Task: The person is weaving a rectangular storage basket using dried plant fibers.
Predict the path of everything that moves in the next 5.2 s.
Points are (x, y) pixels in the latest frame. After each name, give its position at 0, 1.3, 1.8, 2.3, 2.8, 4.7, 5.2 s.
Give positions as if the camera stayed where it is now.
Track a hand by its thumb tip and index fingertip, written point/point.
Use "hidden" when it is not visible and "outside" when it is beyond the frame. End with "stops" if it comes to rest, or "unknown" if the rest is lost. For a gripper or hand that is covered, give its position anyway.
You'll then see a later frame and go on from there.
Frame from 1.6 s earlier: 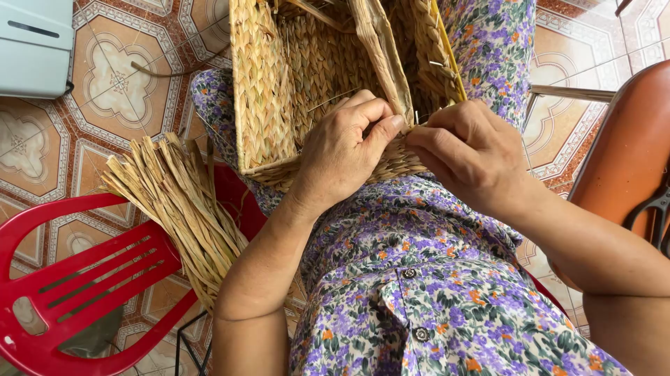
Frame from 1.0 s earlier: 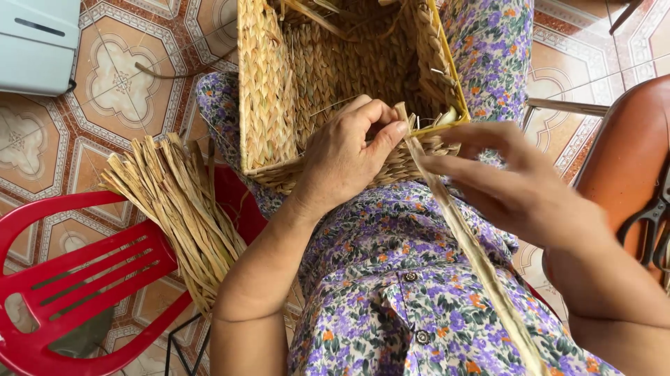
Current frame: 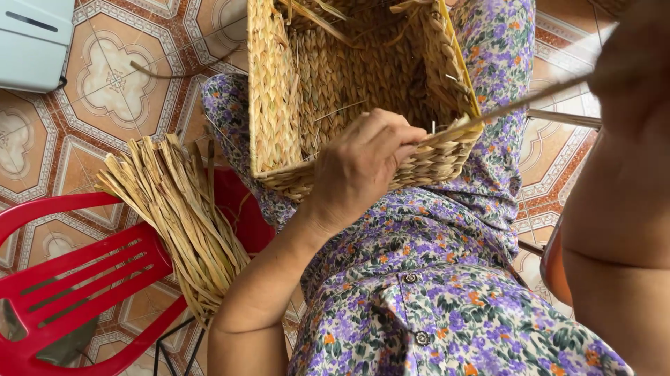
long dried fiber strand: (534, 98) (440, 56) (454, 59) (441, 59) (421, 58) hidden hidden
left hand: (419, 152)/(418, 137) (434, 135)/(427, 127) (436, 146)/(419, 127) (438, 148)/(420, 136) (420, 125)/(412, 131) (438, 141)/(416, 131) (436, 139)/(423, 133)
right hand: (577, 140)/(564, 134) (470, 7)/(459, 29) (445, 31)/(446, 48) (423, 59)/(433, 68) (461, 95)/(473, 77) unknown

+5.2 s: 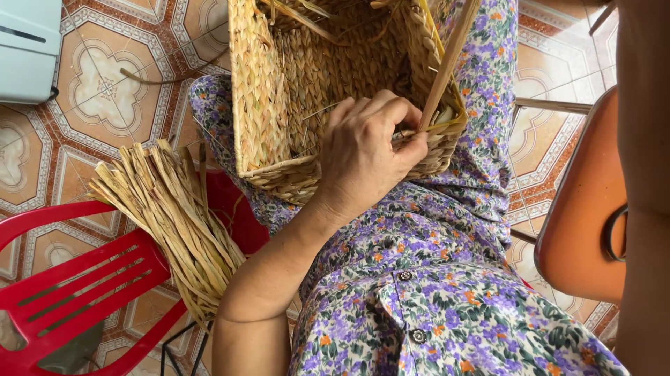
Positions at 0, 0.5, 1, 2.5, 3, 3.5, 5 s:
long dried fiber strand: hidden (429, 59) (399, 52) (507, 137) (484, 96) (461, 56) (410, 60)
left hand: (426, 136)/(412, 130) (416, 137)/(401, 118) (417, 125)/(400, 121) (432, 143)/(420, 130) (422, 120)/(411, 119) (435, 137)/(420, 129) (422, 114)/(409, 119)

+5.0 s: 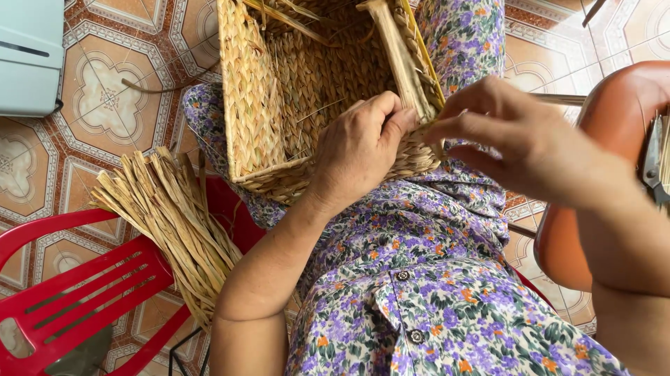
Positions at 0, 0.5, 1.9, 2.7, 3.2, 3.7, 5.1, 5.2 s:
long dried fiber strand: (398, 57) (397, 63) hidden (449, 51) (406, 66) (422, 60) hidden hidden
left hand: (412, 111)/(400, 117) (405, 108)/(395, 120) (409, 131)/(408, 118) (425, 133)/(413, 124) (427, 134)/(415, 118) (425, 119)/(407, 119) (434, 139)/(423, 125) (434, 137)/(423, 125)
right hand: (449, 146)/(436, 128) (440, 155)/(435, 153) unknown

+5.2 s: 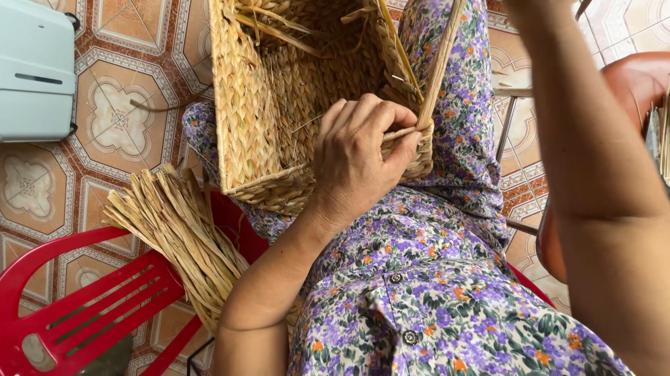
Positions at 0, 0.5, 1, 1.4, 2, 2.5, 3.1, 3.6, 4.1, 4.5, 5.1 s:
rectangular woven basket with unfinished rim: (318, 88) (314, 87) (316, 85) (314, 86) (318, 88) (316, 84) (318, 79) (381, 82) (317, 28) (317, 14) (278, 72)
long dried fiber strand: hidden (473, 55) (443, 56) (423, 86) (534, 152) (545, 141) (413, 31) (482, 26) (370, 47) (313, 56) (271, 59)
left hand: (417, 136)/(406, 125) (421, 136)/(407, 127) (419, 134)/(401, 113) (427, 124)/(407, 121) (414, 118)/(394, 127) (413, 121)/(394, 129) (380, 142)/(371, 116) (313, 158)/(295, 132) (177, 46)/(178, 27) (184, 36)/(192, 38) (236, 157)/(223, 148)

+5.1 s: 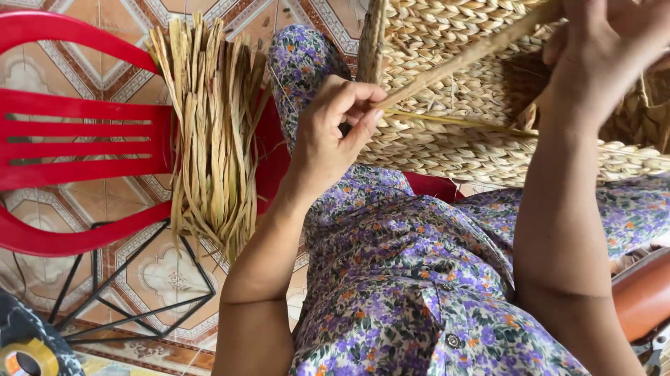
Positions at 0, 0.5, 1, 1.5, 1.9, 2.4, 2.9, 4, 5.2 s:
rectangular woven basket with unfinished rim: (508, 78) (514, 90) (509, 86) (511, 87) (514, 86) (518, 83) (518, 88) (516, 98) (525, 89)
long dried fiber strand: (482, 50) (455, 52) (400, 58) (379, 74) (399, 71) (378, 177) (372, 215) (425, 45) (396, 67)
left hand: (383, 113)/(383, 97) (385, 116)/(379, 100) (375, 113)/(370, 95) (360, 120)/(361, 98) (370, 109)/(373, 103) (370, 101)/(366, 92) (371, 117)/(374, 104) (400, 119)/(391, 107) (386, 110)/(383, 103)
right hand: outside (530, 10)/(521, 20) (406, 44)/(399, 53) (387, 84)/(386, 85) (400, 135)/(404, 114) (371, 240)/(350, 233) (371, 186)/(359, 164) outside (404, 73)/(400, 68)

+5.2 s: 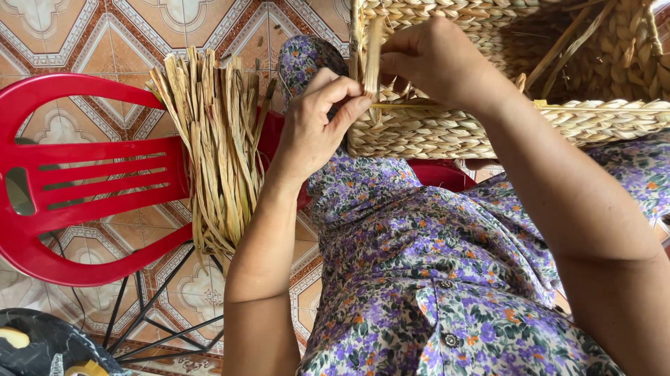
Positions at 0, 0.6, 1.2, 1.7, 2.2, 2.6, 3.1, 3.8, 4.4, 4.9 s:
rectangular woven basket with unfinished rim: (508, 61) (508, 63) (509, 61) (513, 61) (514, 59) (511, 59) (516, 62) (522, 66) (520, 62) (528, 59)
long dried fiber strand: (373, 61) (382, 176) (487, 156) (438, 92) (398, 39) (381, 62) (383, 64) (384, 172) (432, 160) (399, 94)
left hand: (370, 106)/(365, 99) (377, 99)/(366, 100) (371, 101)/(373, 96) (377, 108)/(372, 100) (379, 109)/(366, 101) (375, 109)/(358, 95) (378, 103)/(373, 99) (378, 96)/(367, 97) (380, 96)/(373, 90) (379, 114)/(379, 105)
right hand: (382, 64)/(378, 61) (407, 226)/(401, 218) (459, 155)/(445, 153) unknown

